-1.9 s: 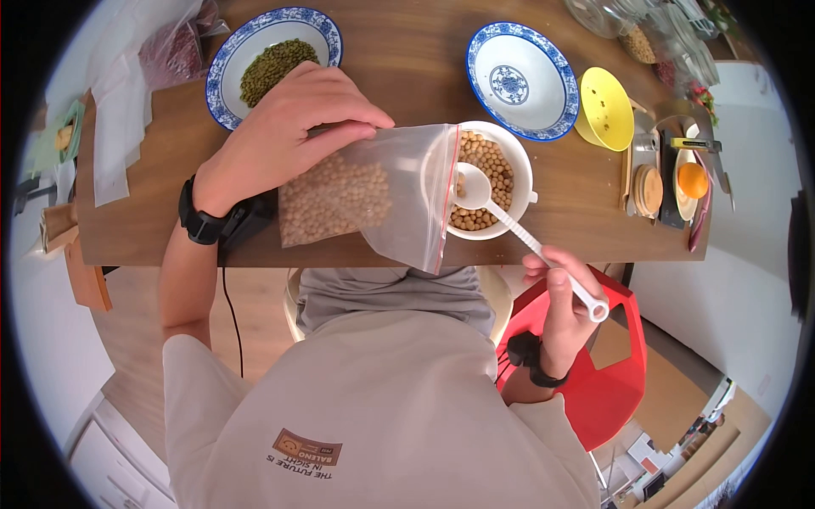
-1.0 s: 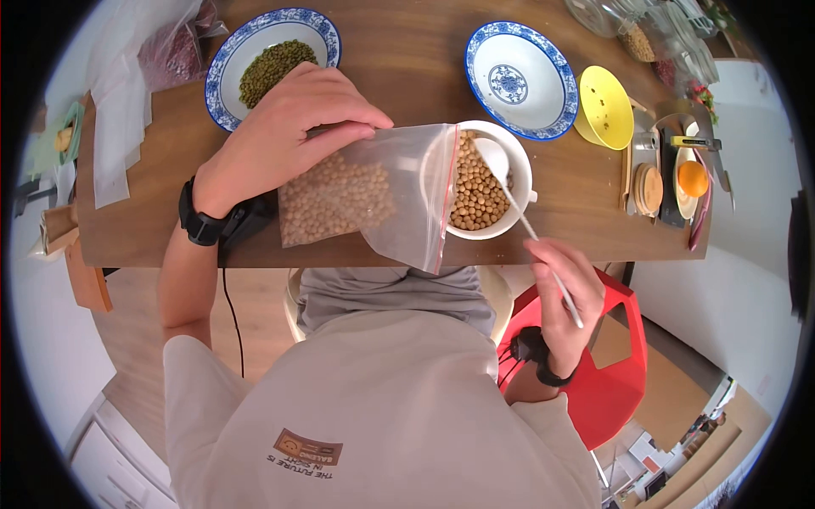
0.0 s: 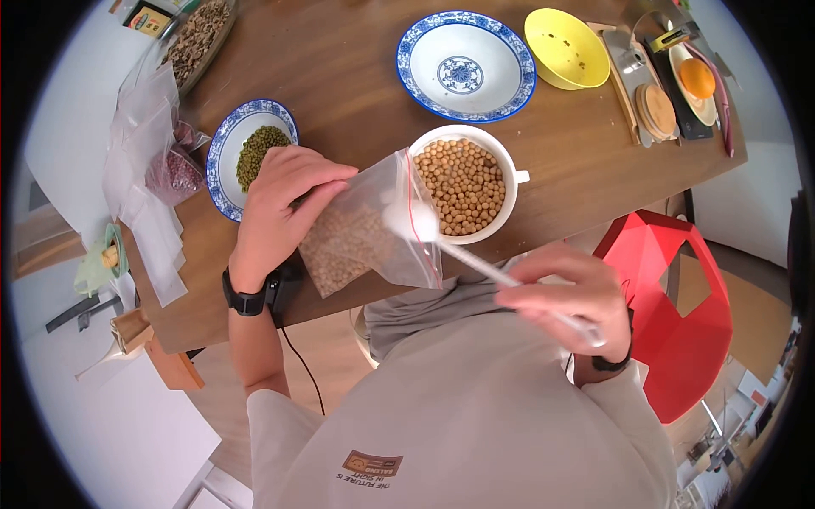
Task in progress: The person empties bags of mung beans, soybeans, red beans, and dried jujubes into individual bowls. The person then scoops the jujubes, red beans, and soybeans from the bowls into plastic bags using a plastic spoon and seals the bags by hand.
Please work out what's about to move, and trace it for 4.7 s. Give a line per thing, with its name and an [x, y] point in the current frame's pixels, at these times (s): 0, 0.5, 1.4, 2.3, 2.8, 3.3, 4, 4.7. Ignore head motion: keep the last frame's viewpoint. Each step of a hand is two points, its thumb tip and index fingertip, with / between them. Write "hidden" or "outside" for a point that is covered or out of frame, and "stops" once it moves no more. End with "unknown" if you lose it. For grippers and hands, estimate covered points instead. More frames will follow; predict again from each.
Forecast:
white plastic spoon: [484, 267] [510, 232] [505, 263] [539, 231] [517, 246] [520, 227] [483, 273] [526, 223]
right hand: [524, 304]/[504, 293] [534, 261]/[526, 242] [531, 304]/[517, 296] [585, 252]/[567, 237] [554, 289]/[542, 275] [539, 250]/[529, 236] [521, 315]/[502, 301] [552, 245]/[539, 228]

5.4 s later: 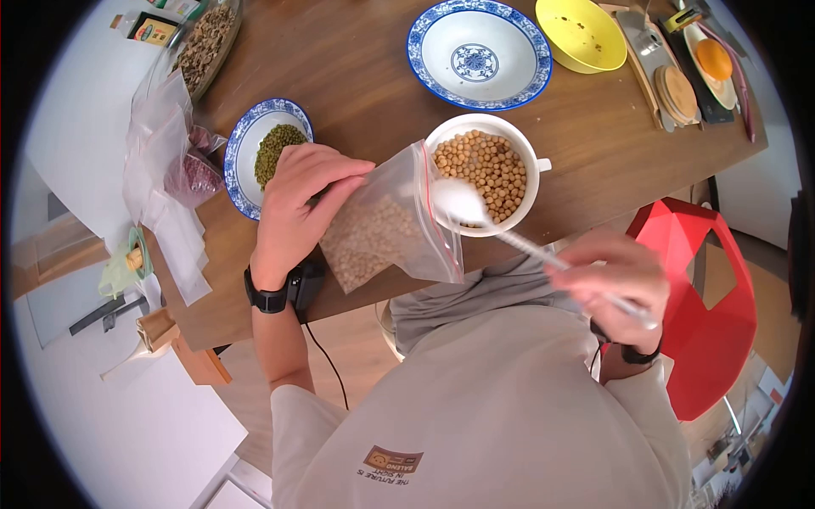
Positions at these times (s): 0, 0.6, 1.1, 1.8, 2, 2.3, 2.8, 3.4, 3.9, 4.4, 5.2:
white plastic spoon: [532, 249] [557, 208] [491, 265] [546, 218] [565, 216] [493, 276] [544, 210] [559, 216] [557, 220] [538, 218] [560, 206]
right hand: [567, 289]/[554, 276] [594, 228]/[575, 214] [532, 291]/[508, 286] [571, 238]/[558, 227] [619, 240]/[596, 226] [528, 305]/[513, 290] [571, 242]/[559, 225] [610, 240]/[592, 223] [591, 262]/[579, 252] [568, 243]/[557, 226] [587, 249]/[572, 226]

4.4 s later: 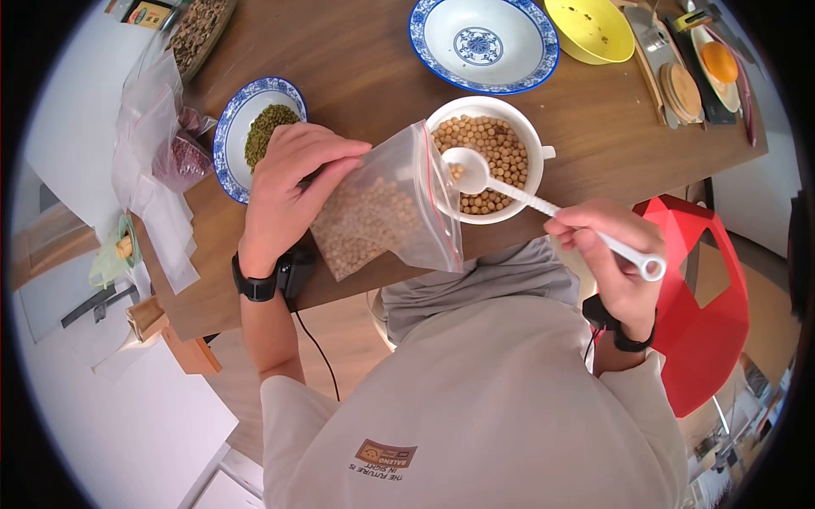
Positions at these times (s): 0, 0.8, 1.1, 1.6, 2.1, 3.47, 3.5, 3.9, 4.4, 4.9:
white plastic spoon: [542, 206] [566, 195] [532, 212] [513, 257] [557, 194] [538, 203] [531, 207] [558, 207] [555, 211] [541, 191]
clear zip bag of soybeans: [387, 204] [386, 204] [388, 203] [388, 203] [387, 203] [384, 206] [384, 206] [382, 205] [379, 208] [373, 218]
right hand: [572, 234]/[562, 216] [591, 241]/[579, 216] [557, 246]/[545, 227] [543, 288]/[530, 277] [583, 226]/[571, 206] [565, 235]/[552, 220] [559, 239]/[546, 224] [616, 242]/[592, 225] [577, 264]/[566, 251] [573, 225]/[556, 209]

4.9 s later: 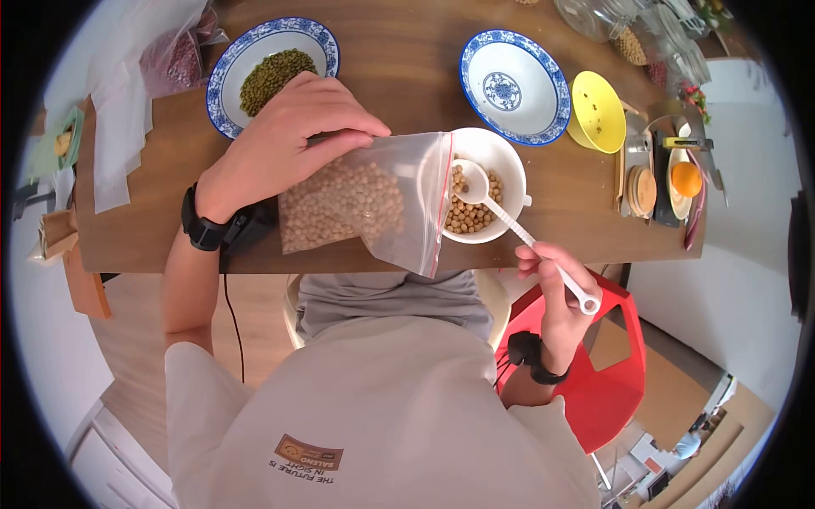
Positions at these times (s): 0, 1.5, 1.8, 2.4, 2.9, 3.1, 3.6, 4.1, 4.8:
white plastic spoon: [517, 229] [536, 234] [469, 259] [508, 235] [499, 251] [463, 263] [514, 228] [516, 237] [508, 232]
right hand: [535, 264]/[525, 247] [582, 286]/[567, 266] [497, 313]/[487, 299] [522, 266]/[517, 251] [542, 296]/[530, 274] [488, 307]/[477, 297] [529, 262]/[523, 246] [567, 291]/[551, 270] [526, 263]/[518, 250]

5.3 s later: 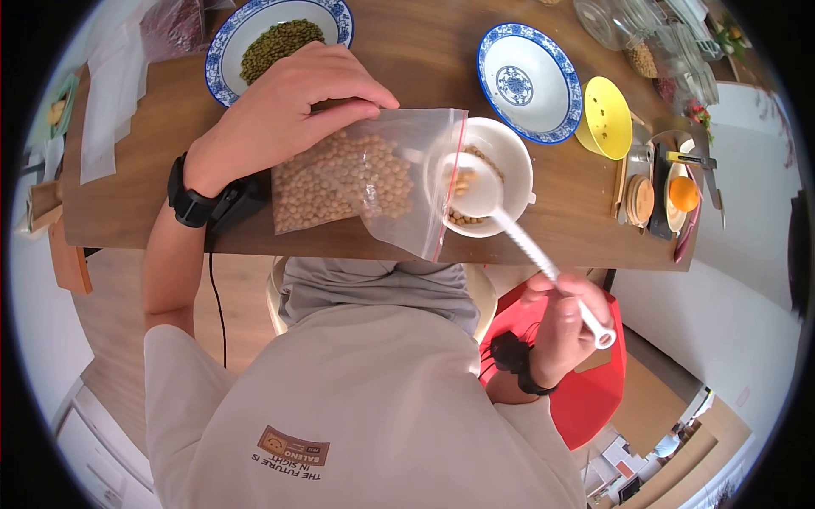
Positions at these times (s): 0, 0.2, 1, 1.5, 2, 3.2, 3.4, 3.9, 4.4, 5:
white plastic spoon: [522, 239] [459, 257] [534, 228] [477, 254] [506, 241] [512, 235] [533, 229] [507, 267] [516, 238] [478, 270]
clear zip bag of soybeans: [368, 177] [369, 176] [368, 177] [369, 176] [371, 174] [377, 172] stops
right hand: [571, 298]/[549, 276] [475, 315]/[472, 286] [567, 270]/[558, 249] [496, 304]/[482, 290] [526, 270]/[515, 256] [526, 267]/[520, 250] [560, 271]/[550, 252] [513, 315]/[511, 302] [529, 270]/[523, 251] [500, 307]/[494, 291]

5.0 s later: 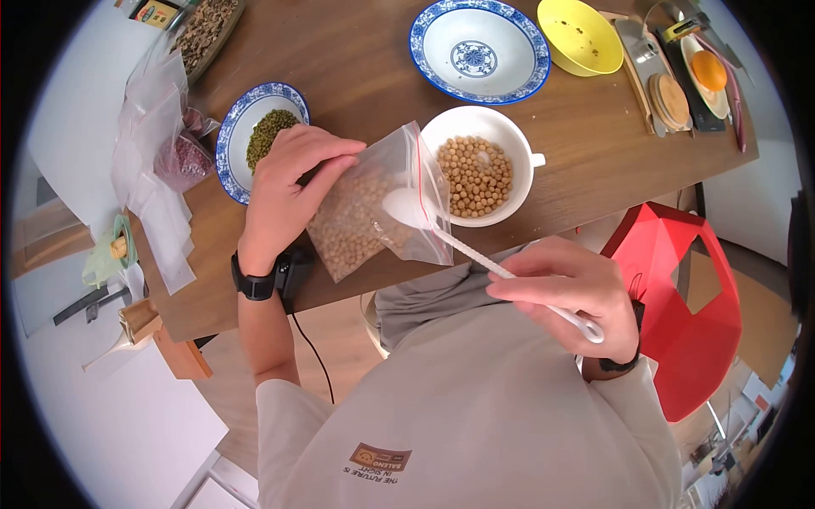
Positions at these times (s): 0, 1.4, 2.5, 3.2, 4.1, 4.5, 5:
white plastic spoon: [484, 261] [547, 219] [533, 225] [547, 195] [502, 255] [556, 201] [544, 194]
right hand: [526, 289]/[502, 277] [576, 264]/[565, 248] [568, 275]/[552, 265] [578, 229]/[564, 213] [529, 289]/[512, 273] [579, 240]/[564, 217] [588, 224]/[569, 207]

